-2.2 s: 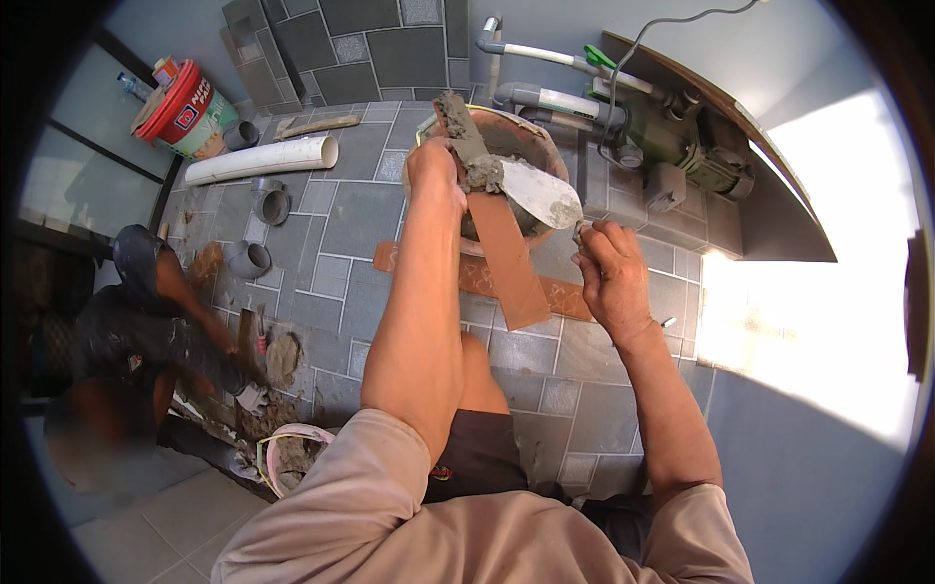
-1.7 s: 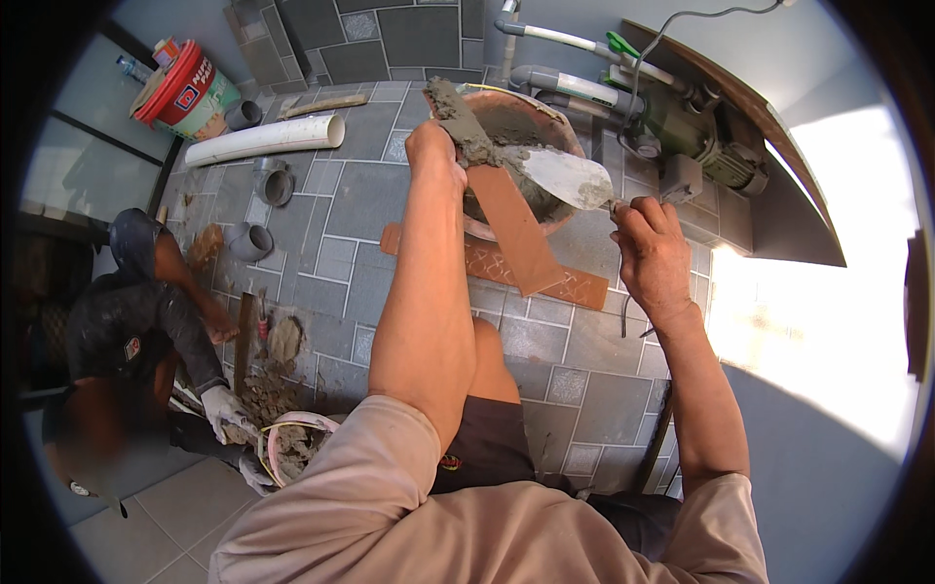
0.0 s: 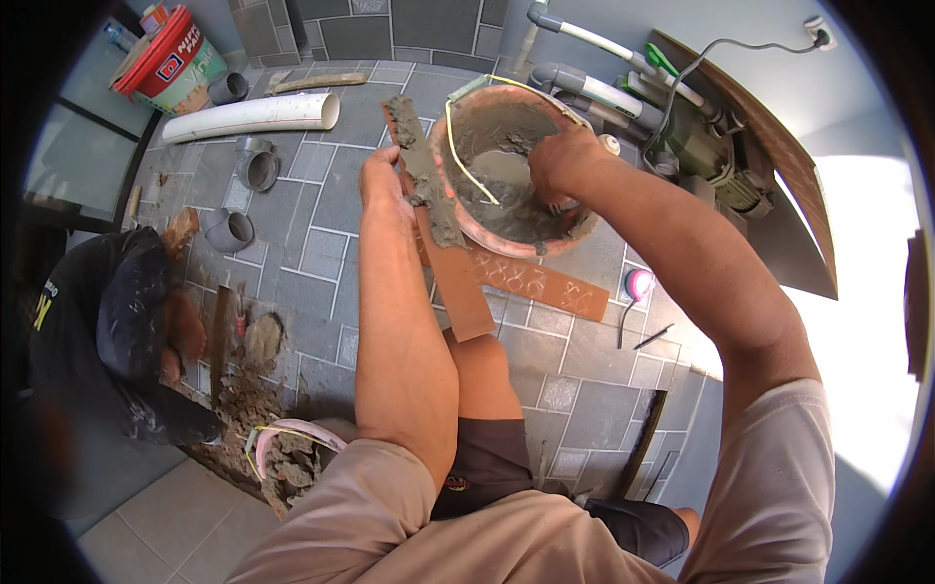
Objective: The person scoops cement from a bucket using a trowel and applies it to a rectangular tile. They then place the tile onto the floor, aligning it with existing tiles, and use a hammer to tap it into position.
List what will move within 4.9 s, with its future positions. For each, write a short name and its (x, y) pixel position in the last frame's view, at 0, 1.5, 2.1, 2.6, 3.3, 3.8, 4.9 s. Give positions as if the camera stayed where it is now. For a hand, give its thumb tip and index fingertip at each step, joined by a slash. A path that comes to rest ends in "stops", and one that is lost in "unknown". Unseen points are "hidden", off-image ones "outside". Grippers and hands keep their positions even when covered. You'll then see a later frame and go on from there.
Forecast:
long narrow terracotta-backed tile coated with cement: (437, 216) (482, 194) (481, 179) (483, 173) (462, 171) (416, 173) (443, 204)
metal trowel with wooden handle: (519, 178) (607, 246) (632, 239) (607, 257) (639, 259) (666, 214) (512, 180)
left hand: (393, 146)/(417, 147) (428, 121)/(455, 118) (417, 116)/(448, 106) (412, 123)/(434, 113) (380, 125)/(395, 112) (346, 137)/(367, 123) (400, 141)/(427, 139)
right hand: (561, 187)/(559, 181) (608, 294)/(621, 278) (644, 278)/(652, 266) (594, 309)/(605, 297) (652, 297)/(663, 285) (681, 264)/(686, 254) (544, 198)/(542, 196)

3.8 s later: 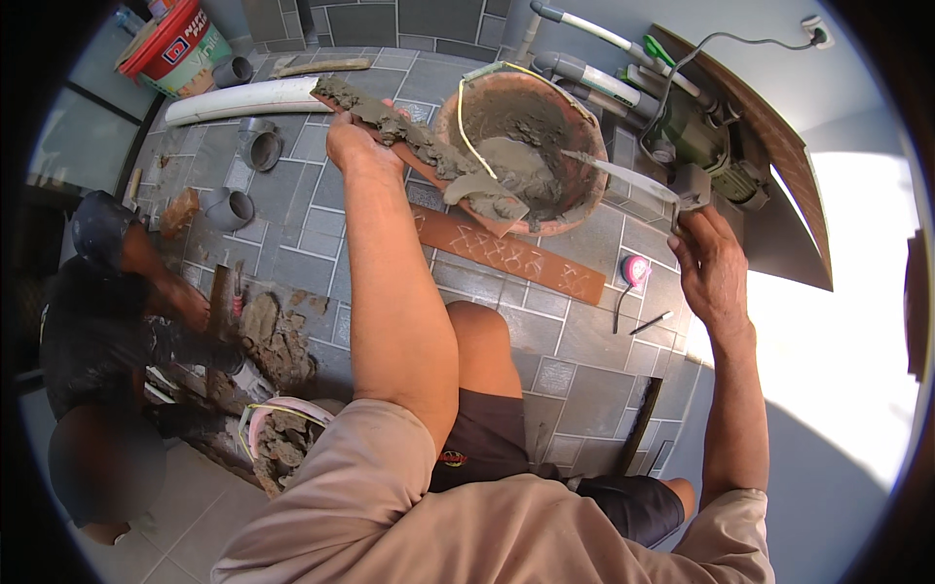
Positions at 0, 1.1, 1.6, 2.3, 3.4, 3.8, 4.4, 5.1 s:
long narrow terracotta-backed tile coated with cement: (418, 152) (443, 182) (438, 167) (476, 153) (418, 105) (430, 114) (422, 181) (441, 180)
metal trowel with wooden handle: (660, 193) (511, 161) (598, 163) (636, 245) (712, 337) (710, 341) (536, 168) (555, 142)
left hand: (350, 115)/(371, 102) (403, 120)/(429, 120) (388, 117)/(411, 112) (411, 104)/(433, 95) (373, 84)/(401, 85) (383, 84)/(408, 85) (384, 117)/(410, 112) (404, 110)/(430, 111)
right hand: (676, 241)/(681, 231) (541, 178)/(540, 178) (634, 193)/(639, 195) (644, 283)/(655, 271) (699, 272)/(697, 281) (706, 269)/(692, 266) (569, 187)/(568, 182) (580, 161)/(584, 177)

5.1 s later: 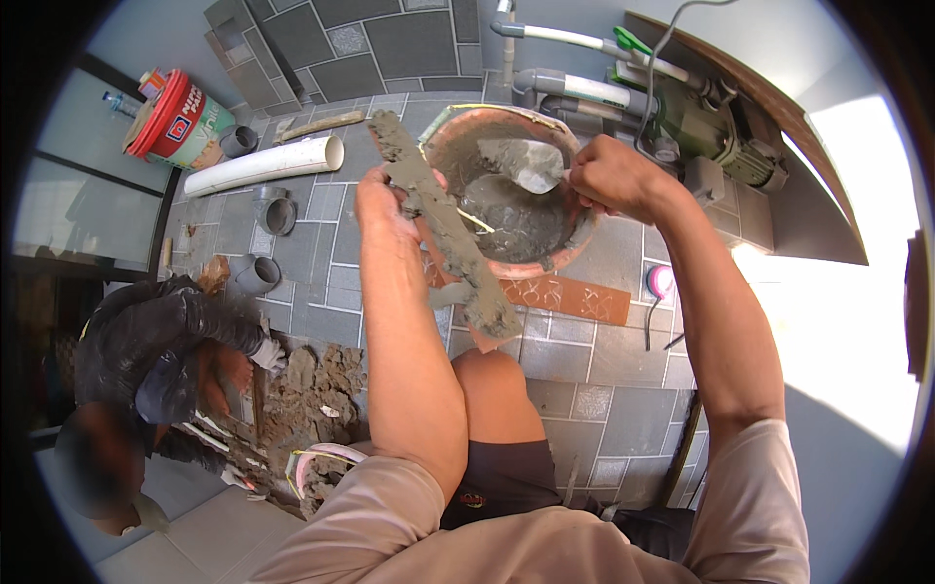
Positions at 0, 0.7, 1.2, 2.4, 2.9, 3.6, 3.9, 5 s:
long narrow terracotta-backed tile coated with cement: (440, 228) (505, 230) (509, 224) (417, 245) (420, 245) (417, 240) (415, 240) (559, 277)
metal trowel with wooden handle: (544, 168) (574, 192) (566, 235) (502, 202) (508, 209) (507, 205) (500, 209) (698, 445)
left hand: (389, 166)/(416, 161) (466, 148)/(486, 147) (447, 142)/(466, 132) (390, 178)/(413, 173) (392, 178)/(416, 176) (389, 180)/(409, 180) (384, 180)/(409, 178) (601, 200)/(618, 202)
right hand: (572, 183)/(581, 199) (588, 254)/(590, 225) (572, 298)/(579, 271) (530, 209)/(529, 201) (536, 213)/(549, 227) (538, 209)/(536, 209) (531, 217)/(534, 229) (677, 466)/(684, 464)

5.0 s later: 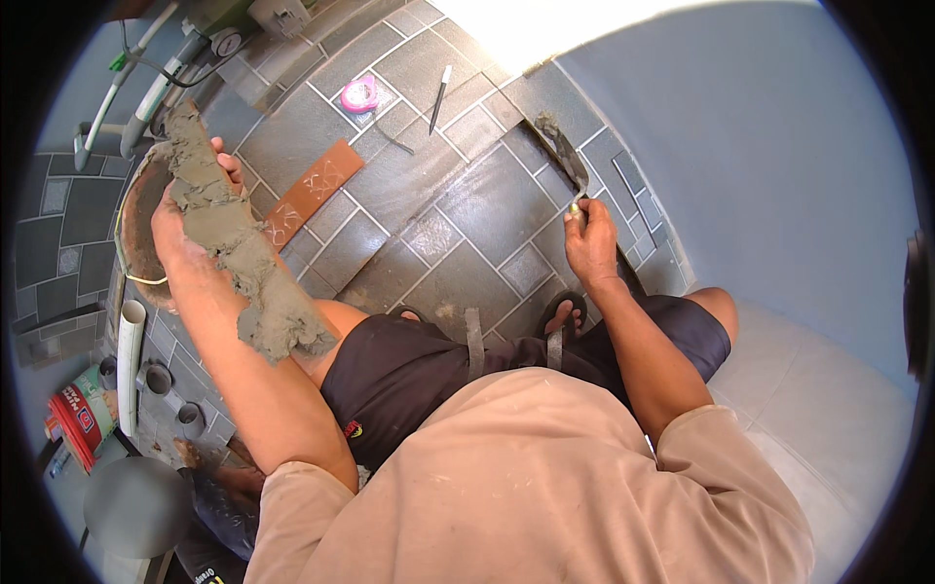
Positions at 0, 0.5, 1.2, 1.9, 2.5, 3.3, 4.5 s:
long narrow terracotta-backed tile coated with cement: (231, 237) (276, 199) (307, 182) (337, 197) (345, 189) (330, 186) (340, 180)
metal trowel with wooden handle: (574, 175) (540, 163) (544, 164) (549, 166) stops
left hand: (185, 166)/(203, 141) (232, 103)/(257, 85) (240, 96)/(265, 77) (252, 81)/(277, 75) (252, 83)/(276, 69) (241, 85)/(275, 64) (241, 93)/(266, 73)
right hand: (571, 214)/(580, 204) (536, 198)/(542, 188) (539, 198)/(546, 189) (546, 199)/(554, 190) (552, 209)/(559, 199) stops

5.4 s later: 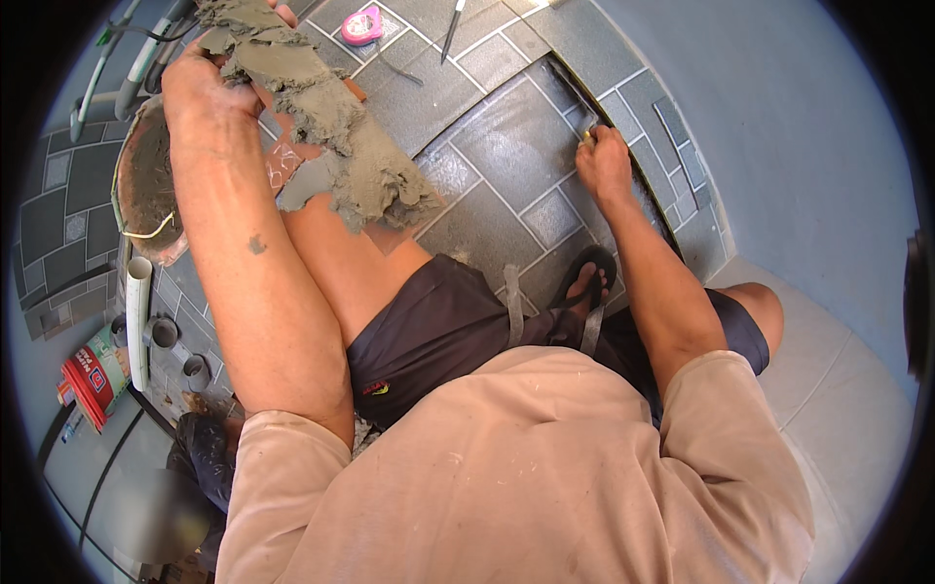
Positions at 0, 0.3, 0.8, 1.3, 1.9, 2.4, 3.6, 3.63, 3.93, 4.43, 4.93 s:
long narrow terracotta-backed tile coated with cement: (318, 114) (311, 109) (282, 104) (357, 76) (353, 76) (402, 77) (447, 50) (451, 49) (460, 44) (467, 81) (382, 73)
metal trowel with wooden handle: (586, 111) (589, 112) (560, 148) (501, 92) (402, 13) (479, 65) (633, 35) (635, 33) (651, 28) (711, 150) (637, 210)
left hand: (217, 28)/(253, 0) (217, 32)/(250, 1) (223, 23)/outside (242, 20)/outside (266, 18)/(286, 2) outside outside outside outside outside outside
right hand: (588, 144)/(594, 134) (586, 149)/(593, 140) (549, 186)/(560, 182) (507, 155)/(512, 135) (415, 93)/(419, 64) (479, 128)/(487, 106) (699, 132)/(696, 104) (700, 131)/(697, 103) (701, 131)/(704, 107) (689, 190)/(706, 189) (643, 247)/(649, 237)

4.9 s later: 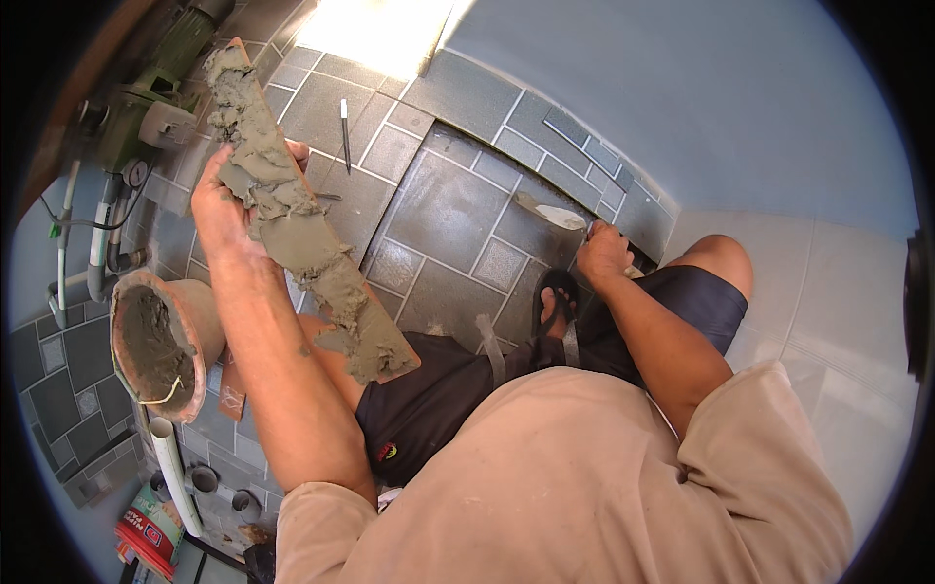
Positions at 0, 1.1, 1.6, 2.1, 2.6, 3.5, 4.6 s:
long narrow terracotta-backed tile coated with cement: (292, 219) (341, 211) (351, 202) (348, 195) (340, 194) (336, 199) (329, 202)
metal trowel with wooden handle: (570, 220) (594, 243) (606, 239) (611, 245) (594, 255) (559, 248) (554, 251)
left hand: (228, 147)/(269, 130) (297, 94)/(332, 96) (309, 87)/(343, 84) (322, 88)/(352, 86) (320, 93)/(345, 87) (318, 93)/(342, 87) (309, 102)/(330, 96)
right hand: (590, 251)/(592, 239) (615, 275)/(623, 271) (617, 269)/(620, 265) (615, 269)/(622, 264) (603, 275)/(601, 278) (548, 264)/(542, 274) (548, 263)/(539, 266)

